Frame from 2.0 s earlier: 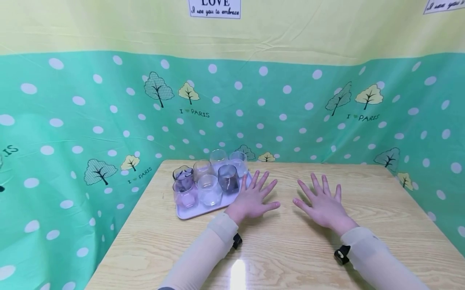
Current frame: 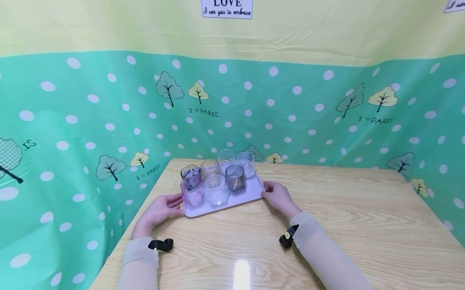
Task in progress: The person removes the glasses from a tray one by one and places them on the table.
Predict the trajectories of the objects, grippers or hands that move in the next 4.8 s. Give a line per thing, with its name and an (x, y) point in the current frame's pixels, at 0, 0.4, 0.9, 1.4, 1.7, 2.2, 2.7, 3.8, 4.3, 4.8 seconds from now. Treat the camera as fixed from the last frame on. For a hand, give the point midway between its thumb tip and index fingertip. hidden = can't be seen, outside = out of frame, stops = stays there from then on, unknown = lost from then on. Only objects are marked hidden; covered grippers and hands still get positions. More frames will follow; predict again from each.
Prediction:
lavender tray: (222, 193) (223, 193) (228, 193) (235, 189) stops
clear faceted glass: (246, 165) (247, 166) (254, 167) (264, 169) stops
smoky gray glass: (235, 179) (236, 179) (242, 181) (249, 180) stops
clear faceted glass: (216, 189) (217, 189) (221, 189) (228, 187) stops
pink tinted glass: (193, 192) (193, 192) (198, 189) (206, 184) stops
dark purple glass: (191, 176) (192, 175) (199, 172) (209, 169) stops
amber tinted glass: (210, 169) (211, 170) (218, 169) (227, 166) stops
clear faceted glass: (227, 160) (228, 161) (235, 161) (245, 160) stops
left hand: (180, 204) (181, 204) (186, 201) (193, 196) stops
right hand: (261, 188) (263, 191) (268, 193) (274, 197) (273, 197) (273, 200) (272, 199) (273, 198) (275, 188) (271, 170)

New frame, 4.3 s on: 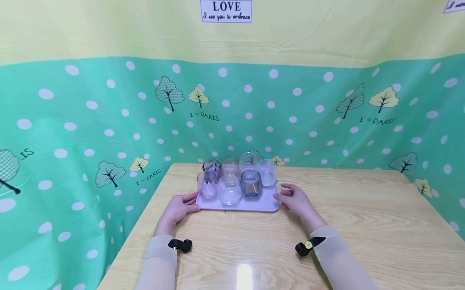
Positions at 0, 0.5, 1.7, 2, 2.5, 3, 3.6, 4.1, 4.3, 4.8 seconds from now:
clear faceted glass: (267, 172) (267, 172) (267, 173) (268, 173) (276, 168) (290, 169) stops
right hand: (277, 191) (273, 172) (267, 168) (266, 169) (277, 163) (292, 164) stops

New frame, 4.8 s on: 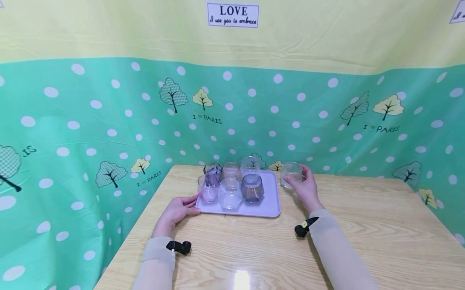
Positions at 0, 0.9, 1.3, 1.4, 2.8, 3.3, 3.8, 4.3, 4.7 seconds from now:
right hand: (293, 170) (259, 175) (251, 182) (251, 182) (252, 184) (252, 184) (252, 185) (253, 185) (258, 181)

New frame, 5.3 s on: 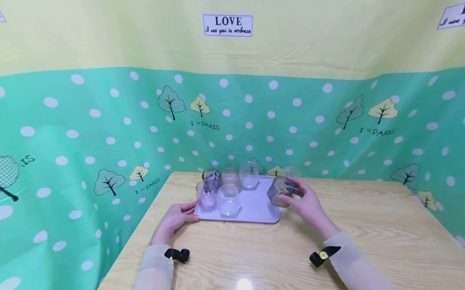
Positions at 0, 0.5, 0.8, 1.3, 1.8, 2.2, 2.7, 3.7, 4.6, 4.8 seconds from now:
smoky gray glass: (280, 192) (310, 193) (317, 192) (319, 187) (317, 184) stops
right hand: (282, 187) (315, 187) (321, 186) (323, 182) (321, 178) (319, 177) (318, 177) (319, 179) (298, 172) (277, 177)

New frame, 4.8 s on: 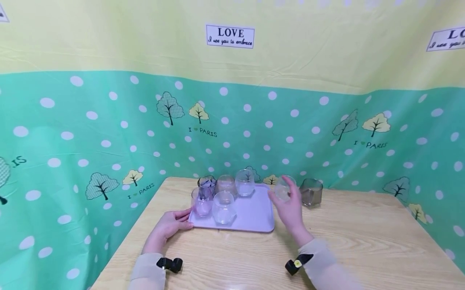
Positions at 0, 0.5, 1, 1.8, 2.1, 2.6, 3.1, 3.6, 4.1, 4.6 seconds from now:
right hand: (274, 185) (230, 205) (223, 206) stops

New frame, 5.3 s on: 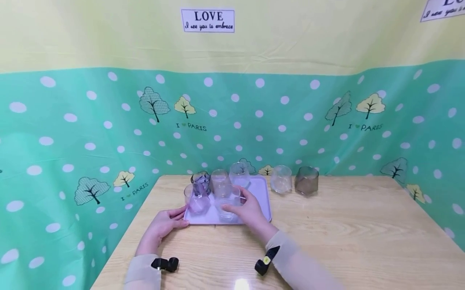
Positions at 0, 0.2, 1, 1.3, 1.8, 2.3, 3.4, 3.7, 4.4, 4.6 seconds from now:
clear faceted glass: (227, 204) (241, 205) (317, 202) (332, 198) (334, 185) (330, 182) stops
right hand: (226, 197) (238, 197) (319, 196) (335, 193) (337, 180) (334, 174) (333, 175) (333, 175) (344, 170) (332, 167)

